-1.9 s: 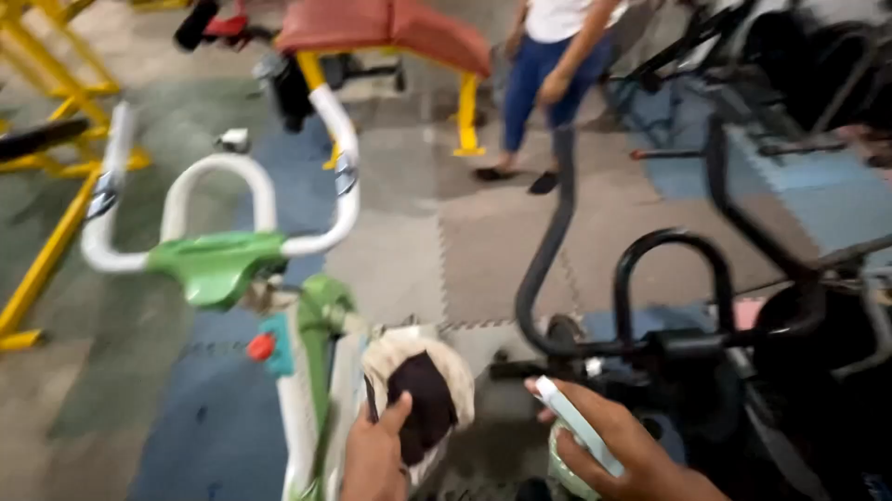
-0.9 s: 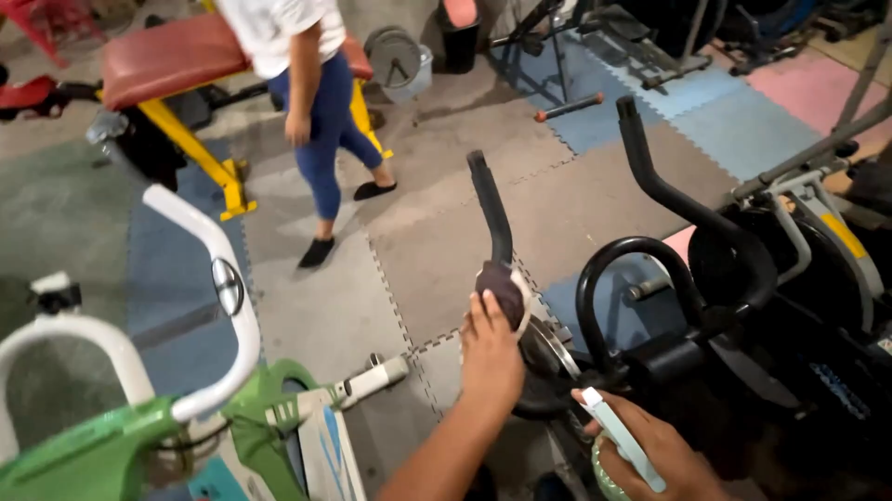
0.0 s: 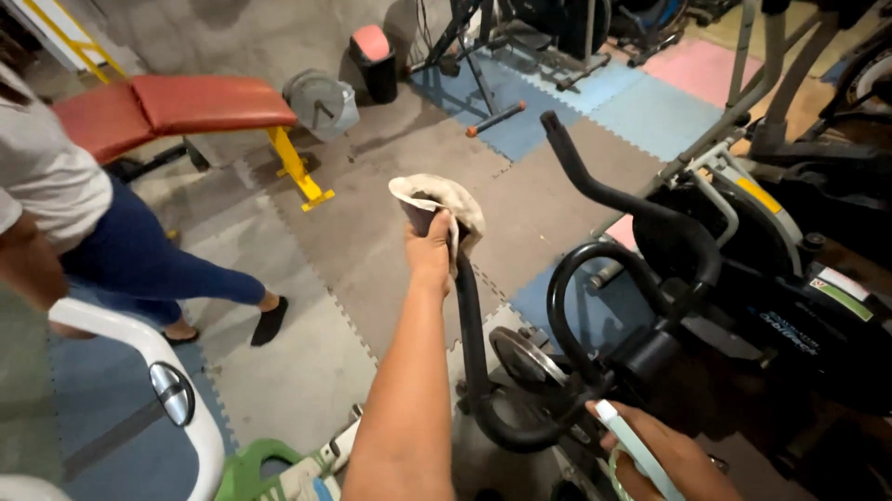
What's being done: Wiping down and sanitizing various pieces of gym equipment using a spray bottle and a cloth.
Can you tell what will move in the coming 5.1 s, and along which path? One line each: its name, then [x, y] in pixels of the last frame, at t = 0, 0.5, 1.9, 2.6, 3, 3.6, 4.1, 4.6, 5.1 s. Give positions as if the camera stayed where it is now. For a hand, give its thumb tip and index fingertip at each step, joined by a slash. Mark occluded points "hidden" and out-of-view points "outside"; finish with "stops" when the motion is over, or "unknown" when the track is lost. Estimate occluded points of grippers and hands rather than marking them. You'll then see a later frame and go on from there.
dark purple and cream cloth: [438, 209] [480, 344] [427, 203] [479, 377] [483, 297] [463, 366] [500, 357] [466, 352] [500, 424]
pale green spray bottle: [636, 462] [575, 444] [626, 446] [606, 477] outside outside [647, 481] [665, 466] [642, 474]
left hand: [443, 217]/[434, 220] [460, 341]/[474, 353] [455, 230]/[434, 191] [539, 435]/[521, 404] [494, 338]/[457, 283] [447, 363]/[468, 362] [501, 395]/[470, 366] [488, 378]/[460, 373] [519, 433]/[467, 402]
right hand: [626, 460]/[600, 414] [558, 445]/[537, 393] [606, 445]/[598, 397] [591, 476]/[579, 422] outside/[604, 459] outside/[646, 452] [641, 452]/[616, 446] [660, 490]/[633, 453] [629, 451]/[619, 455]

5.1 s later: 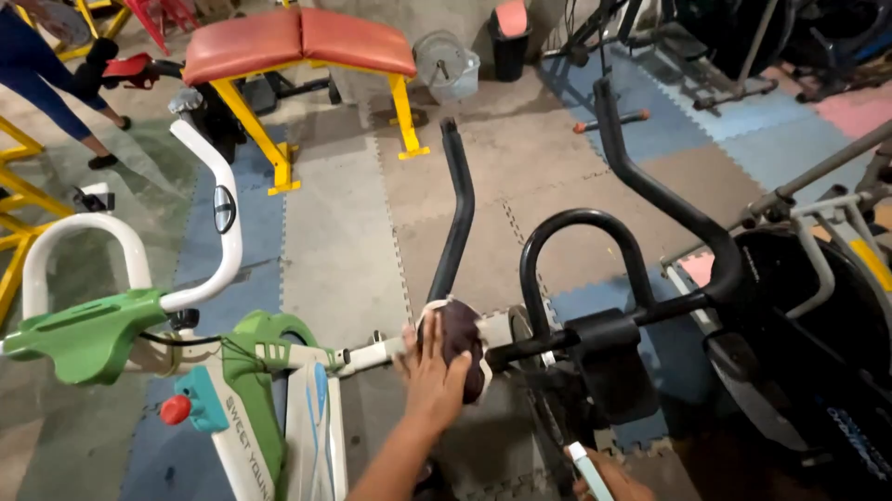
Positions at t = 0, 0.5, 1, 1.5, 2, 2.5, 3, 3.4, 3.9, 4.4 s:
dark purple and cream cloth: [454, 345] [496, 351] [538, 363] [509, 361] [545, 343] [536, 351] [608, 349] [619, 361] [622, 398] [636, 391]
pale green spray bottle: [591, 479] [585, 484] outside outside outside outside outside outside outside outside
left hand: [465, 357]/[437, 318] [514, 371]/[514, 329] [527, 395]/[514, 381] [517, 362]/[520, 335] [560, 363]/[564, 316] [549, 358]/[550, 313] [628, 389]/[628, 317] [659, 414]/[653, 349] [661, 452]/[654, 383] [657, 433]/[665, 364]
right hand: [587, 453]/[578, 455] [582, 448]/[572, 463] outside/[561, 476] [648, 476]/[610, 454] outside/[631, 481] outside/[648, 470] outside/[639, 480] outside/[652, 480] outside/[640, 488] outside/[649, 488]

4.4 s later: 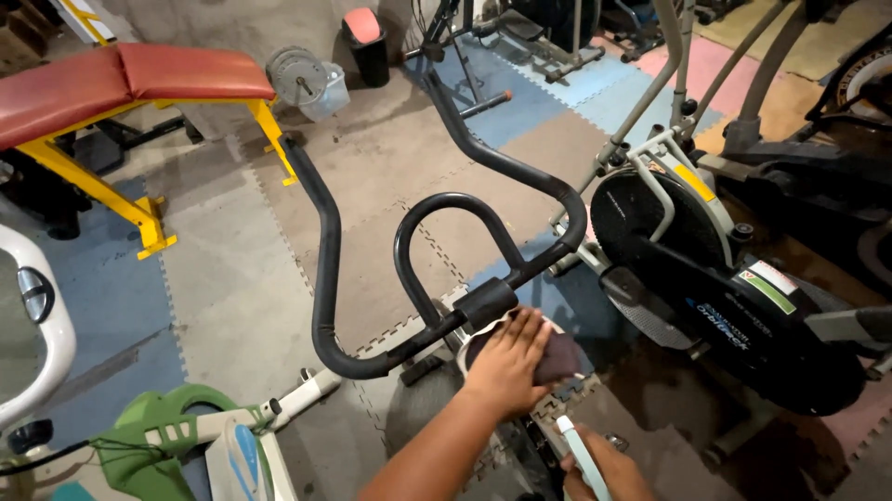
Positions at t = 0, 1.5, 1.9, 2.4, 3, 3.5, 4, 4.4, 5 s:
dark purple and cream cloth: [527, 352] [459, 306] [496, 293] [465, 295] [491, 306] [514, 352] [524, 352] [539, 344] [507, 356]
pale green spray bottle: [584, 466] [573, 454] [598, 470] [579, 467] [582, 472] [588, 478] [582, 473] [572, 471] [562, 464]
left hand: [553, 384]/[543, 320] [512, 272]/[498, 300] [506, 266]/[493, 297] [521, 302]/[504, 268] [535, 339]/[528, 297] [537, 347]/[540, 333] [540, 382]/[536, 331] [563, 374]/[555, 323] [511, 389]/[516, 345]
right hand: [574, 470]/[564, 434] [559, 454]/[551, 430] [581, 454]/[572, 448] [564, 462]/[555, 443] [571, 478]/[557, 449] [579, 485]/[567, 450] [565, 478]/[557, 451] [566, 476]/[549, 444] [551, 473]/[538, 441]

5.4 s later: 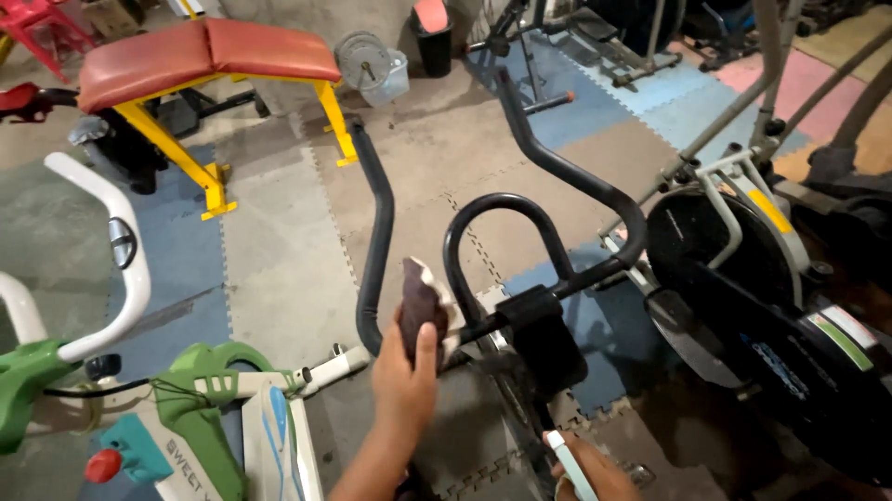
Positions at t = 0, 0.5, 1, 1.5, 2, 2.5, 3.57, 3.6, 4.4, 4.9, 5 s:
dark purple and cream cloth: [426, 309] [479, 295] [460, 304] [433, 291] [481, 248] [501, 206] [478, 277] [478, 278] [487, 212] [528, 222] [541, 242]
pale green spray bottle: [570, 472] [579, 476] [571, 443] [512, 379] [501, 382] [486, 384] [496, 388] [496, 387] [530, 381] [543, 387] [545, 391]
left hand: [427, 333]/[411, 307] [485, 299]/[452, 300] [438, 287]/[466, 290] [428, 269]/[450, 265] [483, 255]/[454, 241] [503, 213]/[500, 191] [499, 307]/[454, 267] [500, 310]/[455, 268] [511, 222]/[502, 184] [559, 252]/[550, 235] [575, 279]/[567, 261]
right hand: [573, 450]/[550, 444] [571, 441]/[564, 460] [578, 407]/[541, 411] [497, 377]/[496, 351] [489, 387]/[495, 347] [476, 373]/[492, 329] [484, 387]/[497, 340] [484, 387]/[495, 340] [515, 378]/[529, 337] [527, 379]/[548, 343] [527, 388]/[547, 348]

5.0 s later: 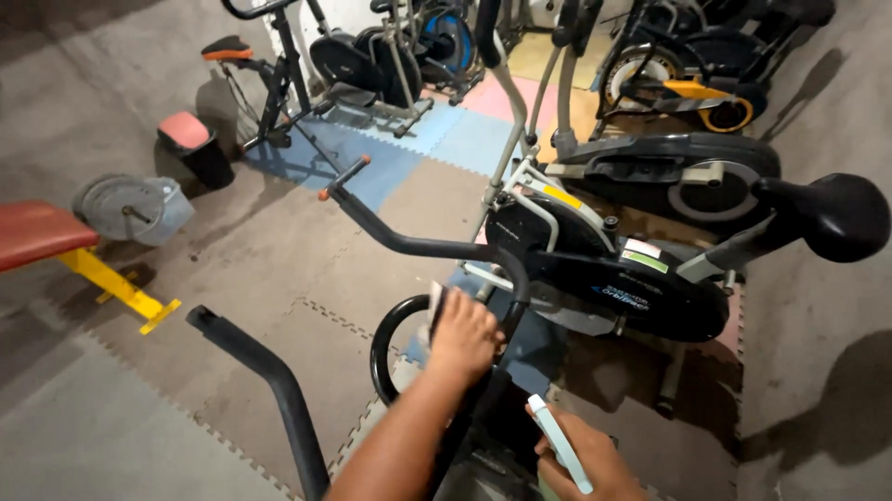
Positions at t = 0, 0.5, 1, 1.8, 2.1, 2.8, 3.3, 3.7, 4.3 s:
dark purple and cream cloth: [452, 315] [436, 306] [434, 309] [396, 348] [398, 375] [421, 413] [354, 477] [340, 363] [411, 320]
pale green spray bottle: [557, 456] [561, 471] [581, 488] [587, 498] [586, 495] [606, 496] [616, 479] [594, 457] [574, 452]
left hand: [500, 331]/[480, 317] [479, 313]/[449, 295] [436, 297]/[424, 290] [391, 339]/[363, 337] [398, 374]/[355, 381] [428, 419]/[387, 415] [316, 472]/[335, 430] [316, 354]/[340, 346] [414, 306]/[398, 308]
right hand: [542, 465]/[531, 415] [544, 475]/[537, 425] [567, 495]/[554, 445] outside/[550, 469] [575, 484]/[554, 476] outside/[566, 467] [607, 486]/[568, 447] [583, 465]/[555, 424] [564, 460]/[541, 413]

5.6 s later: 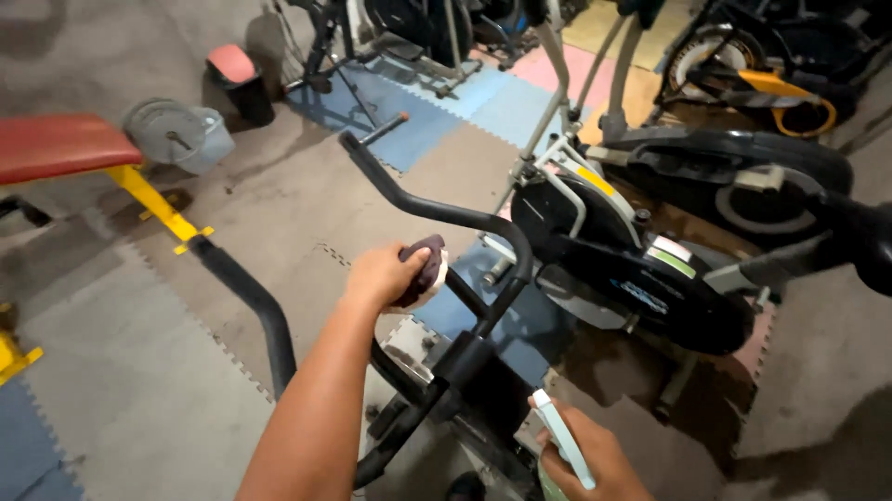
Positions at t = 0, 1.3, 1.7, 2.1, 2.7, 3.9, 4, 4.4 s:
dark purple and cream cloth: [421, 271] [364, 397] [382, 326] [405, 284] [502, 245] [521, 246] [524, 246] [528, 277]
pale green spray bottle: [560, 451] [512, 475] [517, 475] [556, 468] [602, 456] [613, 459] [611, 457] [608, 454]
left hand: [421, 253]/[406, 266] [326, 388]/[344, 396] [401, 325]/[364, 290] [438, 261]/[424, 234] [490, 219]/[478, 204] [542, 273]/[535, 286] [541, 278]/[512, 267] [517, 296]/[505, 268]
right hand: [544, 451]/[535, 406] [504, 481]/[485, 437] [507, 481]/[490, 431] [546, 467]/[532, 420] [583, 456]/[580, 405] [593, 452]/[580, 412] [598, 447]/[581, 408] [591, 449]/[595, 403]

